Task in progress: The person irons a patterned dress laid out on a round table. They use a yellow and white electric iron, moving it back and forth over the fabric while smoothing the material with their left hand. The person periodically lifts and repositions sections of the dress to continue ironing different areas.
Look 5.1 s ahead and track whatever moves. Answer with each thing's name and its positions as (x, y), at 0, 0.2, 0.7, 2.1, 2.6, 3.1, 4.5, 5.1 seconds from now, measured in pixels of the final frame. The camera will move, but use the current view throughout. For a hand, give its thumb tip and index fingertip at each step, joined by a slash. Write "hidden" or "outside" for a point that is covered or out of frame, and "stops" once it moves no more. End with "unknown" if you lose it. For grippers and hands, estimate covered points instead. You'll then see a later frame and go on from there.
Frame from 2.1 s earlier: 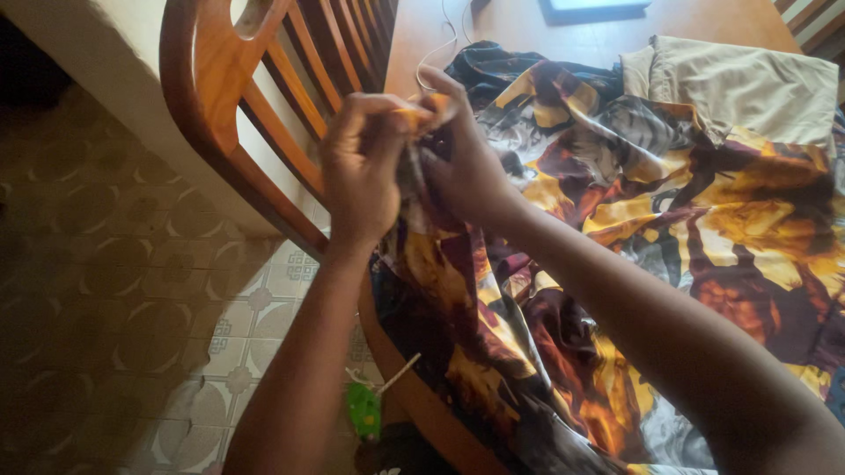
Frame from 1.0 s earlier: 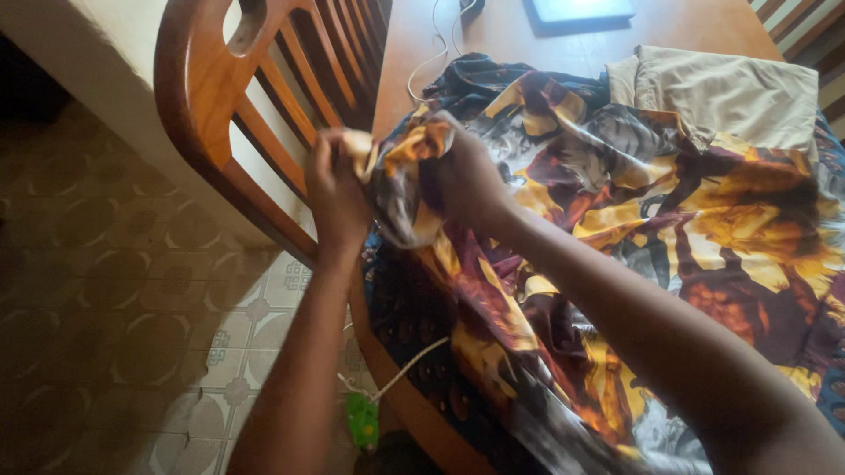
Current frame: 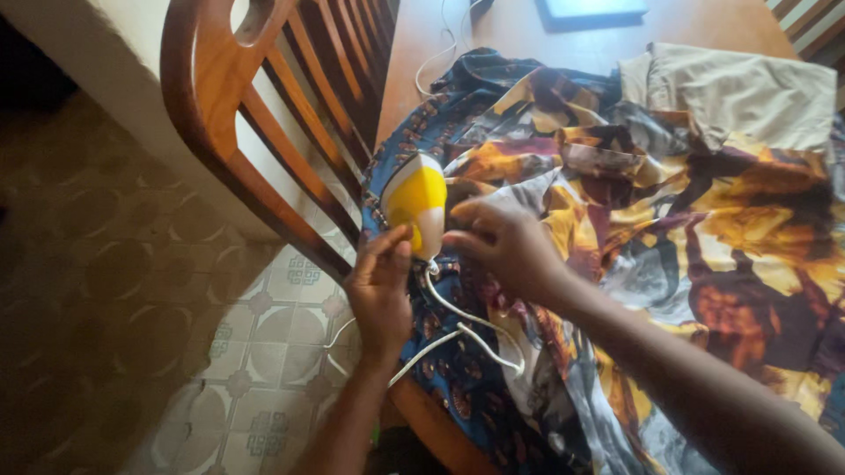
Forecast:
yellow and white electric iron: (416, 205) (415, 206) (414, 209) (813, 444) (759, 448) (725, 451) (674, 405) (662, 413)
orange, maroon and grey patterned dress: (647, 257) (647, 257) (647, 257) (647, 257) (647, 257) (647, 257) (628, 265) (616, 270)
left hand: (405, 246)/(406, 231) (410, 251)/(411, 231) (420, 254)/(414, 238) (829, 453)/(795, 402) (771, 438)/(757, 420) (677, 329)/(669, 311) (572, 315)/(584, 275) (567, 285)/(562, 277)
right hand: (455, 244)/(464, 217) (430, 249)/(431, 231) (424, 254)/(427, 238) (811, 428)/(808, 422) (773, 434)/(750, 428) (749, 441)/(767, 398) (684, 391)/(659, 343) (671, 404)/(650, 353)

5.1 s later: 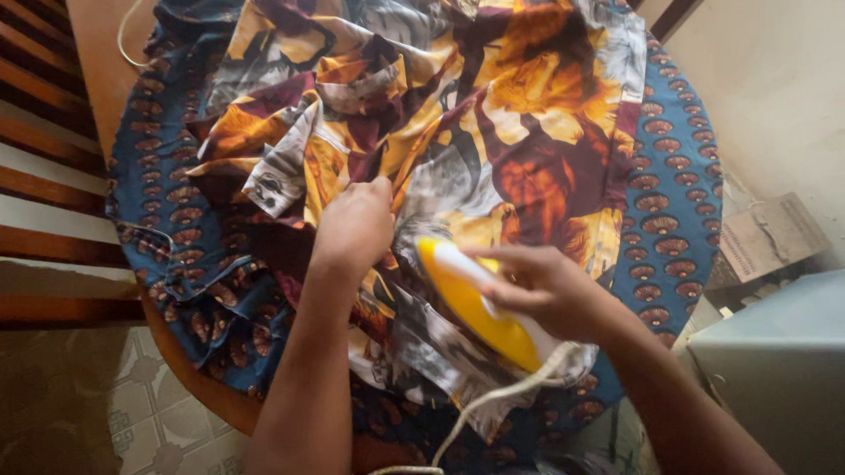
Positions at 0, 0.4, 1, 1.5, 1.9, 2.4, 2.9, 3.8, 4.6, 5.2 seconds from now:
yellow and white electric iron: (483, 303) (482, 294) (493, 309) (498, 300) (491, 290) (491, 267) (475, 224) (454, 242) (519, 210) (496, 190)
left hand: (385, 209)/(377, 201) (391, 207)/(380, 190) (412, 207)/(417, 206) (405, 209)/(412, 208) (420, 191)/(430, 167) (440, 187)/(409, 137) (404, 209)/(397, 158) (372, 197)/(386, 165) (444, 238)/(447, 187) (445, 243)/(435, 184)
right hand: (486, 293)/(463, 250) (481, 278)/(465, 235) (494, 294)/(474, 251) (503, 291)/(484, 237) (489, 277)/(477, 227) (495, 242)/(494, 201) (468, 191)/(466, 158) (456, 222)/(442, 183) (527, 169)/(528, 147) (495, 149)/(492, 126)

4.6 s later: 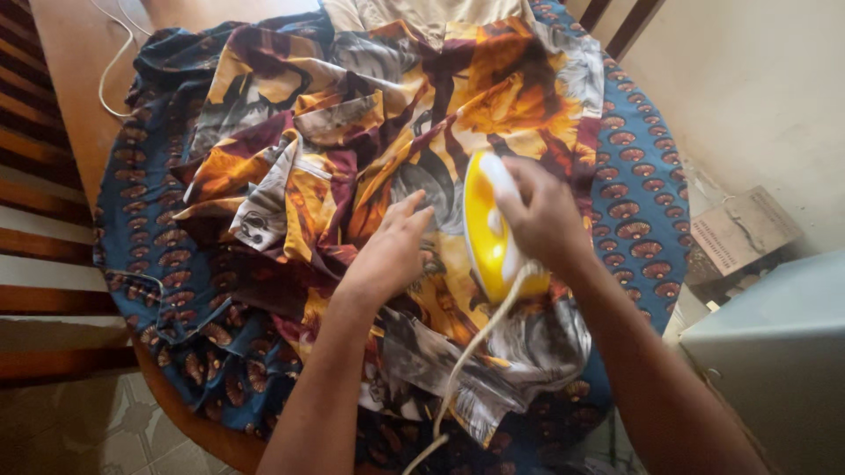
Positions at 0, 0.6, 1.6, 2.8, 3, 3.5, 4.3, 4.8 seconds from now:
yellow and white electric iron: (496, 226) (474, 209) (447, 237) (509, 286) (515, 271) (499, 233) (530, 265) (546, 240)
left hand: (429, 258)/(428, 209) (430, 263)/(416, 207) (393, 228)/(392, 208) (440, 273)/(434, 209) (460, 305)/(456, 218) (468, 304)/(435, 207) (464, 318)/(457, 215) (464, 318)/(458, 216)
right hand: (500, 187)/(499, 166) (468, 171)/(464, 149) (438, 205)/(434, 177) (516, 261)/(511, 223) (524, 242)/(521, 210) (502, 201)/(497, 175) (540, 237)/(539, 200) (561, 206)/(566, 178)

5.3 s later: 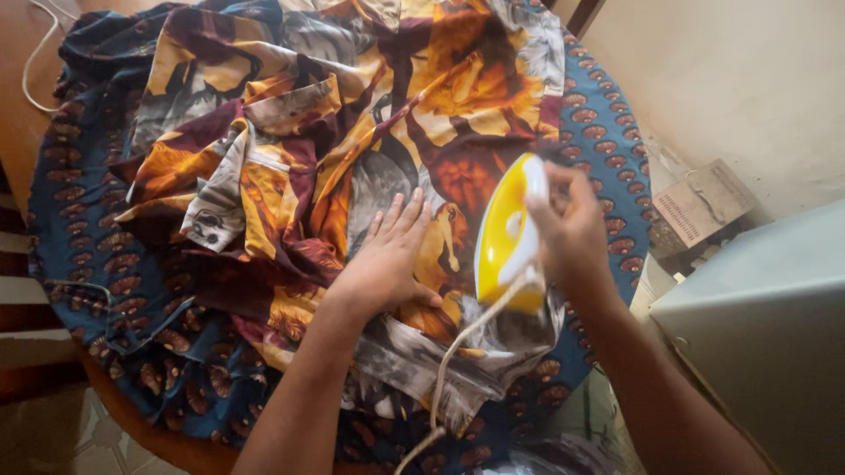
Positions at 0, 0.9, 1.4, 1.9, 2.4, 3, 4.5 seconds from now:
yellow and white electric iron: (514, 235) (505, 273) (498, 272) (472, 178) (443, 189) (438, 263) (460, 307)
left hand: (438, 308)/(427, 202) (440, 308)/(432, 206) (443, 310)/(438, 205) (433, 290)/(403, 196) (385, 230)/(371, 191) (353, 207)/(354, 187) (370, 212)/(377, 180)
right hand: (530, 195)/(540, 171) (512, 248)/(514, 208) (507, 249)/(499, 211) (468, 135)/(468, 110) (433, 153)/(429, 125) (433, 241)/(412, 201) (448, 297)/(426, 259)

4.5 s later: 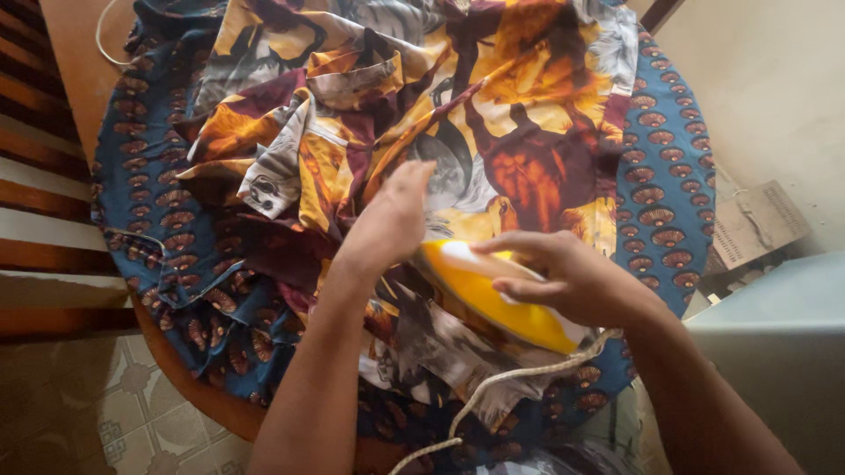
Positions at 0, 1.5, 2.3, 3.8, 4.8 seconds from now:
yellow and white electric iron: (502, 298) (519, 266) (525, 200) (530, 225) (525, 231)
left hand: (417, 192)/(427, 161) (456, 265)/(453, 182) (454, 269)/(452, 186) (455, 268)/(453, 186) (459, 246)/(445, 178)
right hand: (492, 286)/(471, 246) (522, 237)/(516, 205) (528, 159)/(529, 137) (531, 190)/(529, 160) (524, 208)/(512, 169)

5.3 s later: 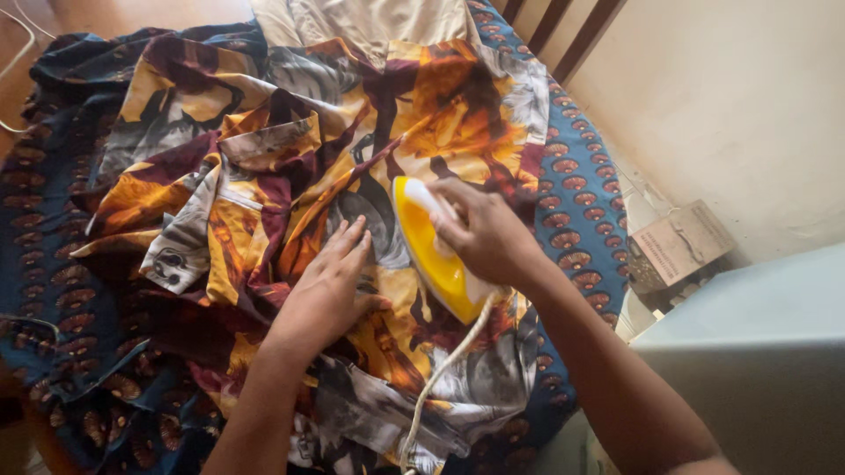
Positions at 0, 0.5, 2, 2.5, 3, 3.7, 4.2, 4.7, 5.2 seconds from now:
yellow and white electric iron: (442, 248) (444, 284) (418, 245) (421, 267) (442, 290) (466, 243) (447, 241) (439, 224) (431, 209)
left hand: (386, 303)/(365, 234) (385, 303)/(362, 230) (369, 298)/(351, 237) (366, 300)/(350, 233) (365, 299)/(348, 234) (389, 301)/(373, 236) (387, 304)/(372, 240) (383, 212)/(373, 195) (371, 137)/(353, 137)
right hand: (437, 217)/(429, 186) (435, 255)/(430, 223) (409, 213)/(403, 187) (416, 236)/(410, 201) (439, 269)/(436, 229) (466, 208)/(474, 181) (442, 206)/(437, 177) (432, 182)/(434, 161) (424, 171)/(424, 154)

